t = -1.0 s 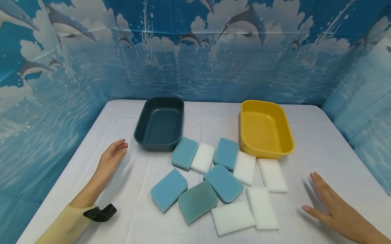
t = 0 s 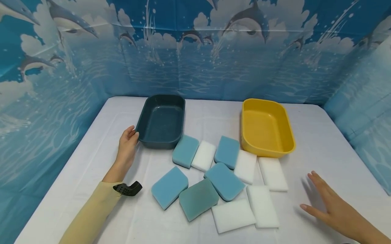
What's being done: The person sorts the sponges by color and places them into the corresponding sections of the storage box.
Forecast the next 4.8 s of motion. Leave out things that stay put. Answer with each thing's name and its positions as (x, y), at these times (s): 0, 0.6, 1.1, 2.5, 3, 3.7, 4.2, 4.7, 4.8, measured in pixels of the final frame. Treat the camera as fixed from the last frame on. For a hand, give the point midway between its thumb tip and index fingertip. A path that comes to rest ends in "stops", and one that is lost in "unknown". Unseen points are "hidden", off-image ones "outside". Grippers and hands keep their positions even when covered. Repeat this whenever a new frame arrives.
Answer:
right hand: (310, 187) (309, 188) (309, 189) (280, 208) (275, 206) (265, 207) (266, 207) stops

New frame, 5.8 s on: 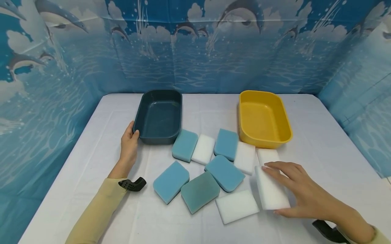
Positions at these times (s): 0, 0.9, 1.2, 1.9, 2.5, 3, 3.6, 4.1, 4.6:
white rectangular sponge: (272, 188) (257, 173) (250, 168) (235, 152) (222, 146) (209, 141) (199, 133) (186, 128) (184, 124)
right hand: (274, 190) (259, 175) (253, 170) (239, 154) (224, 148) (212, 142) (202, 134) (189, 129) (186, 125)

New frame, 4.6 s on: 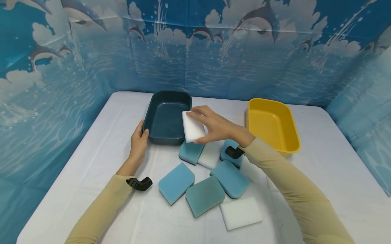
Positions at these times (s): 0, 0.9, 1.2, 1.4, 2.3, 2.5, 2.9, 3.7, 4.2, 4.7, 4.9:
white rectangular sponge: (194, 127) (182, 119) (179, 117) (178, 116) (176, 127) stops
right hand: (197, 127) (186, 120) (183, 119) (182, 117) unknown

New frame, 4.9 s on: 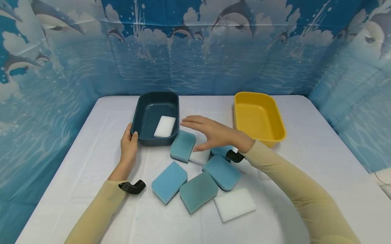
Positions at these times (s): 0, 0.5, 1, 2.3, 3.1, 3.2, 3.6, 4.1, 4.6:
white rectangular sponge: (263, 176) (263, 176) (263, 176) (263, 176) (263, 176) (263, 176) (263, 176) (277, 163) (277, 163)
right hand: (193, 137) (204, 142) (215, 146) (248, 158) (266, 165) (267, 165) stops

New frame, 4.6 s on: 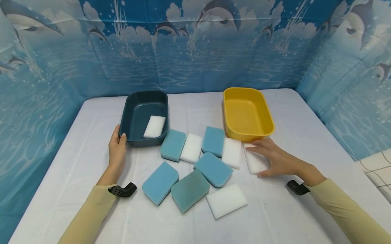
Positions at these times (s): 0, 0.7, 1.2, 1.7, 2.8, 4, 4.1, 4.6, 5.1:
white rectangular sponge: (257, 159) (257, 160) (254, 159) (247, 157) (230, 145) (212, 136) (210, 135) (203, 131) (190, 128)
right hand: (257, 162) (258, 163) (256, 163) (249, 160) (233, 147) (215, 139) (213, 139) (206, 134) (193, 130)

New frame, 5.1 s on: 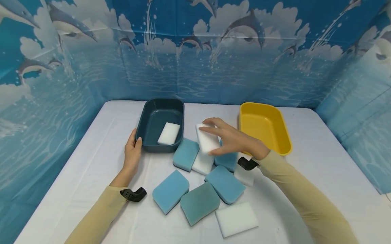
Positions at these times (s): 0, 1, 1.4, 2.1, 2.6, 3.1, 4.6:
white rectangular sponge: (208, 139) (192, 127) (184, 126) (174, 122) (166, 121) stops
right hand: (210, 141) (193, 129) (186, 127) (176, 123) (174, 117) (178, 119) (192, 131)

